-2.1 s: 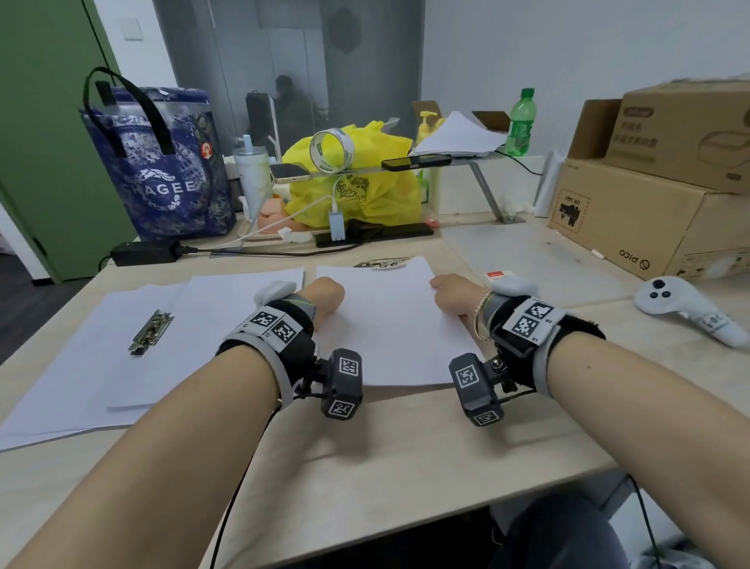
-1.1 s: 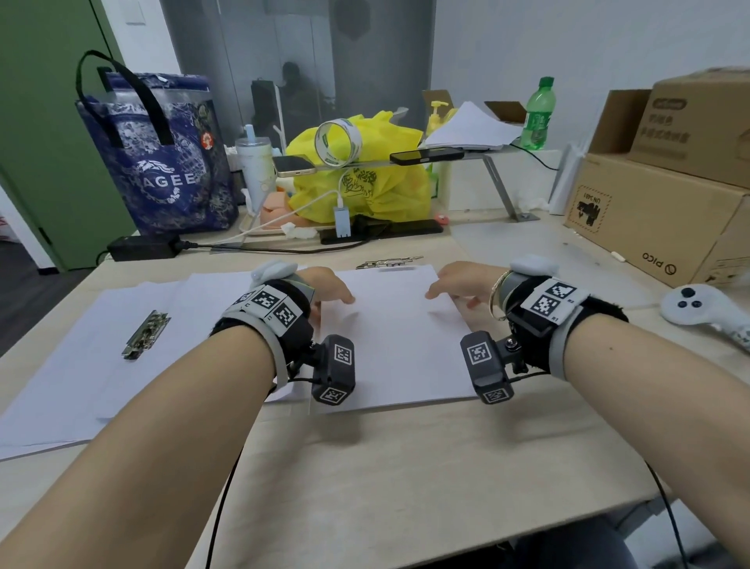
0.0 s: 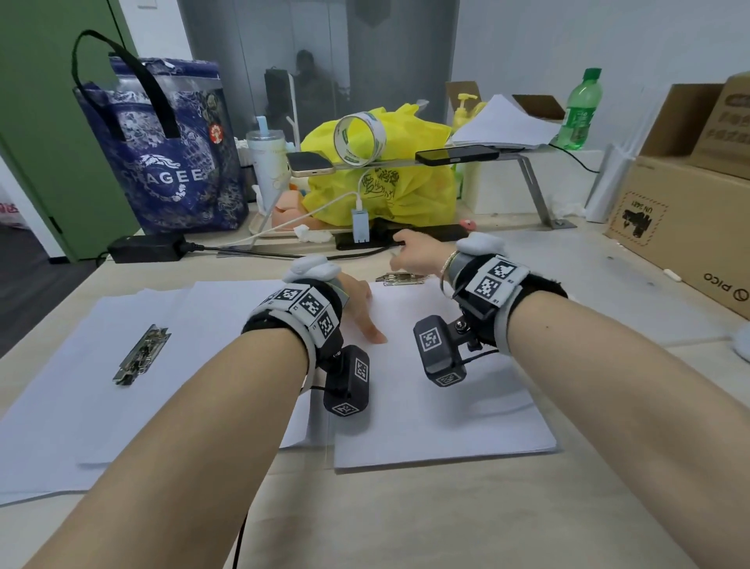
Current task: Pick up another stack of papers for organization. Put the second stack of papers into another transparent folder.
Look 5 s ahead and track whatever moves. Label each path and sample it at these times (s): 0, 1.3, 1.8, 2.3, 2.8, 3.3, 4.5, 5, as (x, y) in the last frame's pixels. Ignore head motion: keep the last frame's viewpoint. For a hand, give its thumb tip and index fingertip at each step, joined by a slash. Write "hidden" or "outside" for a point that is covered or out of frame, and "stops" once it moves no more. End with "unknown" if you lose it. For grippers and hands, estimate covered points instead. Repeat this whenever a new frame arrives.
transparent clip folder with papers: (319, 381) (319, 381) (319, 381) (319, 381) (301, 367) (289, 368) (473, 311) (471, 365)
left hand: (385, 342)/(365, 295) (385, 335)/(365, 298) (257, 304)/(237, 290) (183, 346)/(157, 333) (184, 364)/(135, 353) (190, 253)/(166, 247) (488, 356)/(429, 267) (449, 361)/(397, 332)
right hand: (393, 264)/(396, 249) (377, 293)/(387, 276) (348, 370)/(346, 310) (364, 459)/(349, 356) (341, 484)/(350, 360) (277, 341)/(310, 302) (520, 285)/(508, 256) (547, 356)/(558, 333)

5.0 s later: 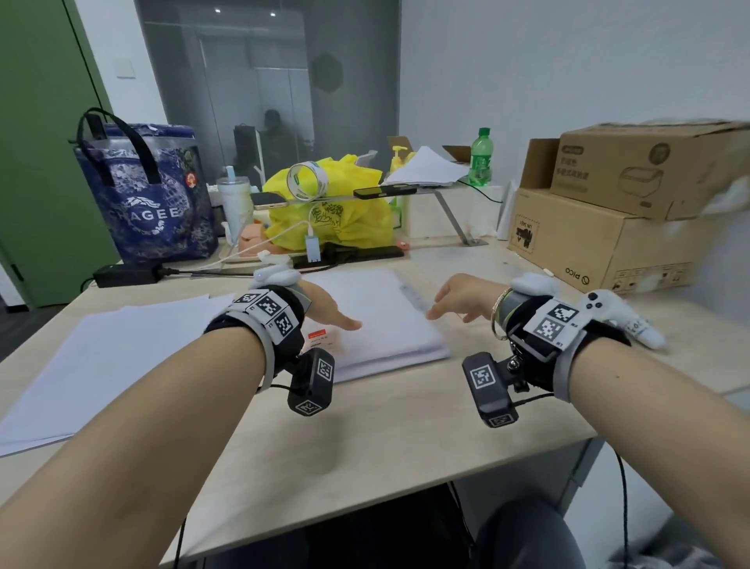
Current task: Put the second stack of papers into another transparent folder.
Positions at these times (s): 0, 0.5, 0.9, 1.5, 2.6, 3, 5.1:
transparent clip folder with papers: (369, 319) (366, 313) (373, 307) (365, 304) (449, 316) (450, 313) (445, 273)
empty transparent clip folder: (469, 267) (469, 267) (469, 267) (468, 263) (452, 258) (435, 232) (331, 307)
left hand: (361, 325)/(329, 314) (354, 329)/(324, 308) (354, 344)/(327, 324) (353, 340)/(324, 319) (427, 290)/(429, 299) (387, 262)/(387, 258) (268, 303)/(266, 303)
right hand: (427, 317)/(441, 305) (399, 339)/(411, 319) (458, 318)/(463, 298) (458, 315)/(461, 299) (425, 308)/(448, 301) (432, 252)/(451, 260) (432, 304)/(447, 295)

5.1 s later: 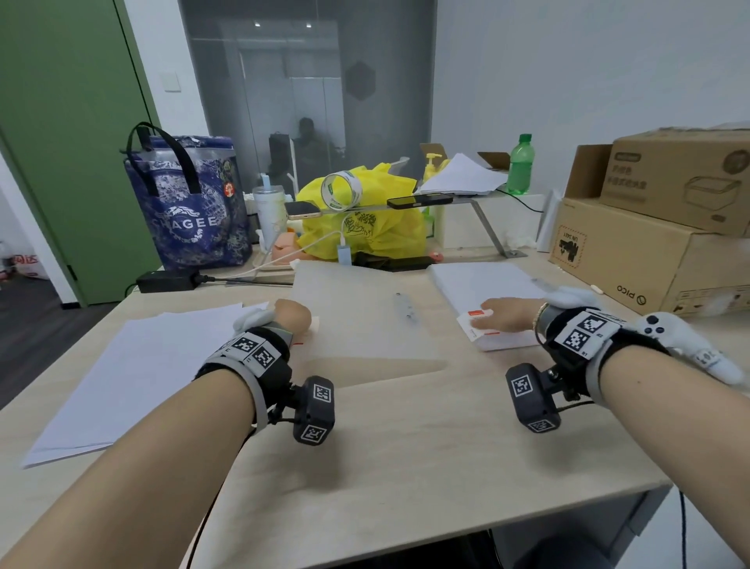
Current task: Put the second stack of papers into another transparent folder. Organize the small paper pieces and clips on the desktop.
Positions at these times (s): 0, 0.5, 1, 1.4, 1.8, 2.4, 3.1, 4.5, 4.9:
empty transparent clip folder: (363, 323) (424, 290) (480, 318) (484, 317) (483, 303) (403, 298) (331, 334) (355, 349) (352, 353)
left hand: (301, 317)/(298, 315) (368, 301)/(368, 298) (435, 331)/(428, 329) (453, 353)/(427, 337) (454, 355)/(425, 339) (381, 225)/(383, 256) (269, 302)/(286, 287) (291, 375)/(254, 379) (300, 378)/(262, 384)
right hand: (471, 323)/(485, 313) (483, 300)/(504, 310) (543, 319)/(558, 315) (539, 305)/(551, 297) (526, 270)/(535, 271) (396, 167)/(392, 212) (316, 292)/(334, 297) (366, 383)/(382, 330) (367, 388)/(382, 330)

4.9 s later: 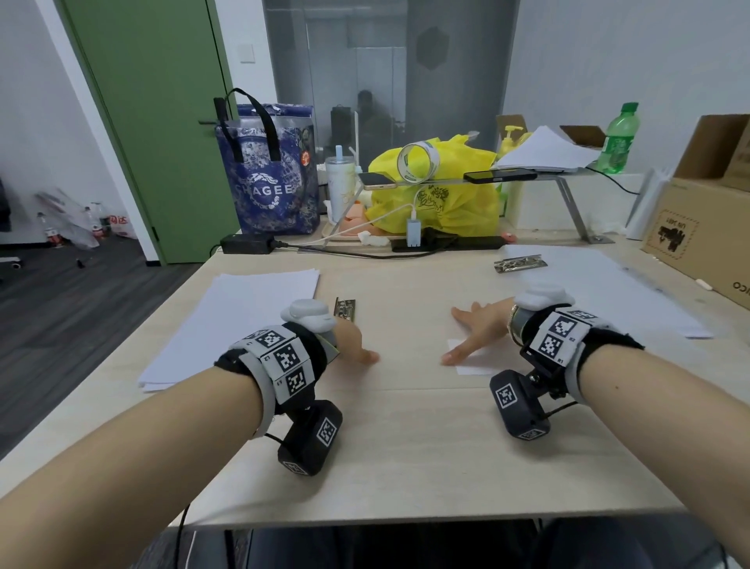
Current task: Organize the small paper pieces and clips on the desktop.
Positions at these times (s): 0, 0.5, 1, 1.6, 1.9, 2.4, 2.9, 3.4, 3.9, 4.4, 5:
empty transparent clip folder: (428, 326) (425, 327) (427, 324) (428, 321) (428, 321) (429, 320) (422, 322) (392, 330) (413, 336) stops
left hand: (378, 344)/(339, 346) (381, 350)/(338, 357) (382, 352)/(342, 351) (341, 292)/(332, 306) (340, 282)/(337, 292) (364, 282)/(344, 292) (351, 296)/(337, 292) (294, 311)/(277, 300) (399, 307)/(380, 285) (420, 323)/(398, 288) (420, 326)/(397, 288)
right hand: (442, 362)/(456, 306) (442, 362)/(456, 306) (441, 362)/(456, 306) (441, 363)/(456, 307) (444, 362)/(456, 306) (441, 363)/(454, 306) (427, 361)/(446, 310) (430, 368)/(447, 314) (437, 339)/(444, 300) (437, 303)/(448, 269) (420, 298)/(443, 279)

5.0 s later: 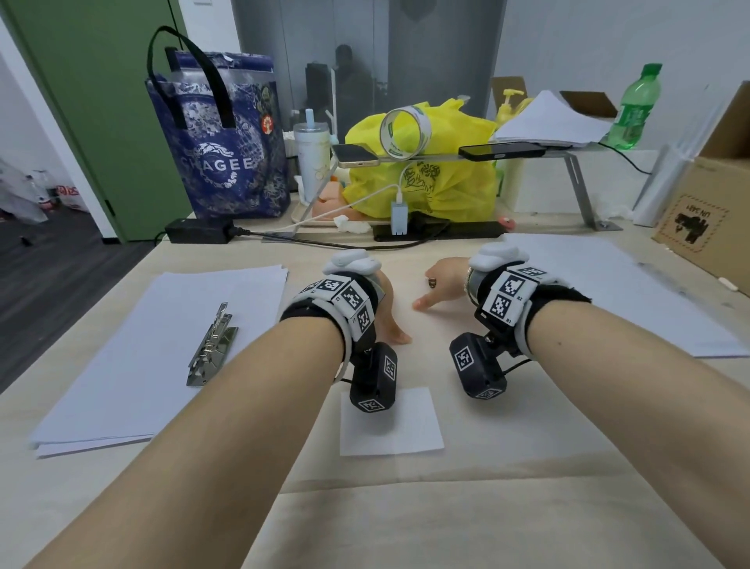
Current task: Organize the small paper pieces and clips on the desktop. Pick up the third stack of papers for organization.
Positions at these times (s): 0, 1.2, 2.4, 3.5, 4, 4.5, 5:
empty transparent clip folder: (404, 358) (404, 358) (412, 355) (443, 374) (499, 346) (525, 330) (434, 383)
left hand: (408, 341)/(380, 290) (404, 340)/(380, 283) (403, 338)/(372, 303) (396, 362)/(356, 315) (425, 378)/(404, 312) (468, 359)/(424, 309) (371, 278)/(362, 280)
right hand: (408, 305)/(435, 278) (429, 288)/(439, 264) (498, 288)/(521, 264) (526, 325)/(537, 276) (608, 297)/(626, 289) (529, 316)/(552, 294) (395, 333)/(403, 304)

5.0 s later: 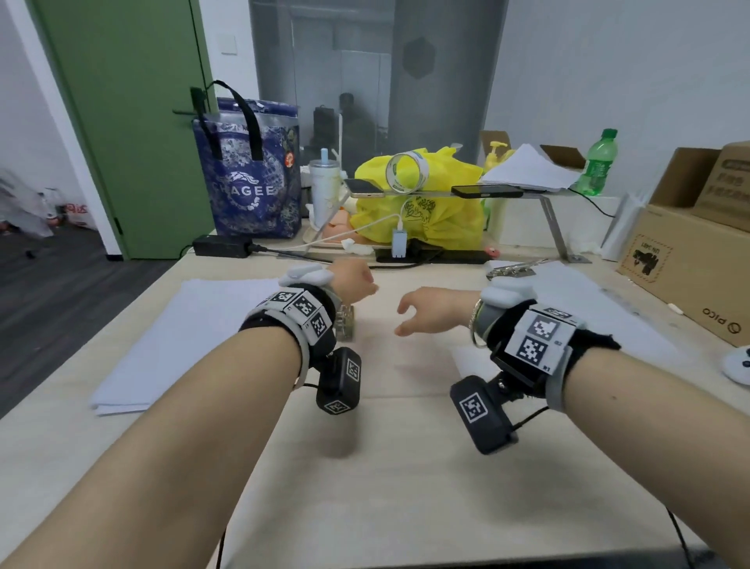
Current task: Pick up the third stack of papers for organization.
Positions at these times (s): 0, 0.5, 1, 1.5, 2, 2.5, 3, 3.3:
bunch of loose white sheets: (187, 328) (187, 328) (233, 338) (232, 335) (240, 327) (248, 317) (281, 310) (331, 303)
left hand: (376, 286)/(368, 288) (226, 310)/(200, 300) (233, 330)/(195, 330) (247, 333)/(215, 345) (251, 334)/(216, 337) (263, 337)/(224, 330) (271, 334)/(237, 328) (272, 326)/(233, 323)
right hand: (395, 328)/(402, 308) (298, 321)/(308, 312) (285, 340)/(295, 318) (298, 324)/(295, 315) (291, 320)/(291, 309) (306, 311)/(307, 303) (334, 293)/(334, 286) (394, 290)/(392, 296)

